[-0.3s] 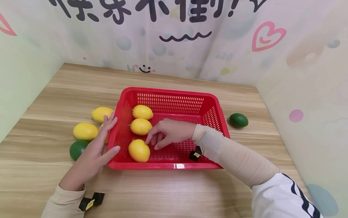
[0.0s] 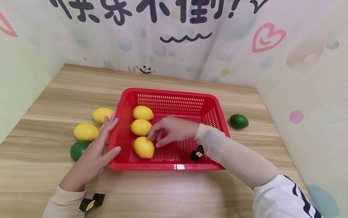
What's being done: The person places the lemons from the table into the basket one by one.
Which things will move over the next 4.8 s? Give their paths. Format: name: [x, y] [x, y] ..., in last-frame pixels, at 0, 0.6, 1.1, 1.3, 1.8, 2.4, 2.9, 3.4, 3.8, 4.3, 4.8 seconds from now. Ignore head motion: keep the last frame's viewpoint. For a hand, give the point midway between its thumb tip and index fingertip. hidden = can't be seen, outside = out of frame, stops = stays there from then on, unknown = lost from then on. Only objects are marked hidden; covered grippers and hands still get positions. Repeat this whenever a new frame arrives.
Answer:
right hand: [152, 144] [160, 128] [168, 122] [172, 120] [185, 116] [197, 113] [204, 112] [209, 110] [215, 108] [223, 108] [230, 110]

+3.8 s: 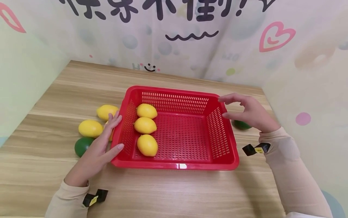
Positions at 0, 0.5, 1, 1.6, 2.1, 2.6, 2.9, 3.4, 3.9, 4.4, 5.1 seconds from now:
green lemon: [242, 124] [242, 124] [242, 124] [242, 124] [242, 124] [242, 124] [242, 124] [242, 124] [240, 120] [242, 118] [248, 112]
right hand: [220, 108] [228, 108] [235, 110] [237, 114] [238, 116] [240, 117] [241, 117] [240, 117] [239, 119] [243, 118] [247, 111]

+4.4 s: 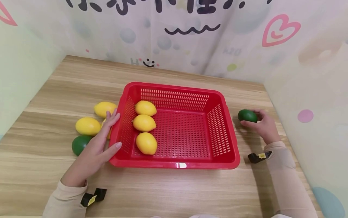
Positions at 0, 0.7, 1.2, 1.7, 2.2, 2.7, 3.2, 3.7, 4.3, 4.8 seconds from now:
green lemon: [248, 117] [253, 109] [252, 103] [245, 99] [234, 94] [232, 89] [224, 88] [215, 87] [205, 84] [194, 86]
right hand: [244, 115] [249, 108] [248, 102] [241, 98] [229, 93] [228, 89] [220, 87] [211, 87] [202, 84] [191, 87]

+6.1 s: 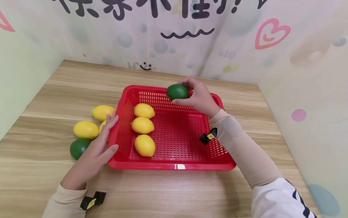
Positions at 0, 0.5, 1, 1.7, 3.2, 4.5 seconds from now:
green lemon: [178, 93] [174, 96] [171, 99] [168, 106] [165, 111] [163, 113]
right hand: [175, 93] [171, 97] [168, 100] [165, 107] [163, 111] [162, 113]

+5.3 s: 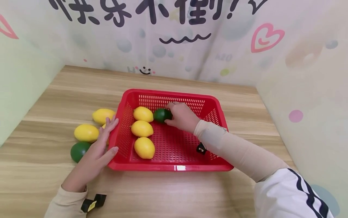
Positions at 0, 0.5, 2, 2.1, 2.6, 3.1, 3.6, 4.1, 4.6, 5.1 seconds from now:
green lemon: [81, 152] [81, 152] [81, 152] [81, 152] [81, 152] [81, 152] [85, 155] [85, 157] [83, 154] [78, 144]
left hand: [119, 132] [120, 133] [119, 132] [119, 132] [118, 131] [85, 135] [90, 154] [86, 158] [85, 156] [78, 147]
right hand: [164, 116] [176, 106] [217, 137] [218, 138] [221, 138] stops

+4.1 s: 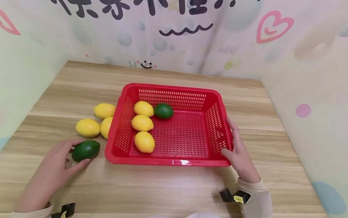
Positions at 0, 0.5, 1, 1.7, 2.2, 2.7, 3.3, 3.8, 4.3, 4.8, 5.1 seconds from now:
green lemon: [86, 151] [84, 148] [79, 139] [78, 129] [80, 119] [85, 115] [96, 110] [101, 109] [108, 106] [114, 103] [119, 102]
left hand: [88, 152] [87, 150] [79, 142] [77, 131] [81, 123] [86, 117] [97, 113] [102, 112] [108, 110] [115, 107] [119, 105]

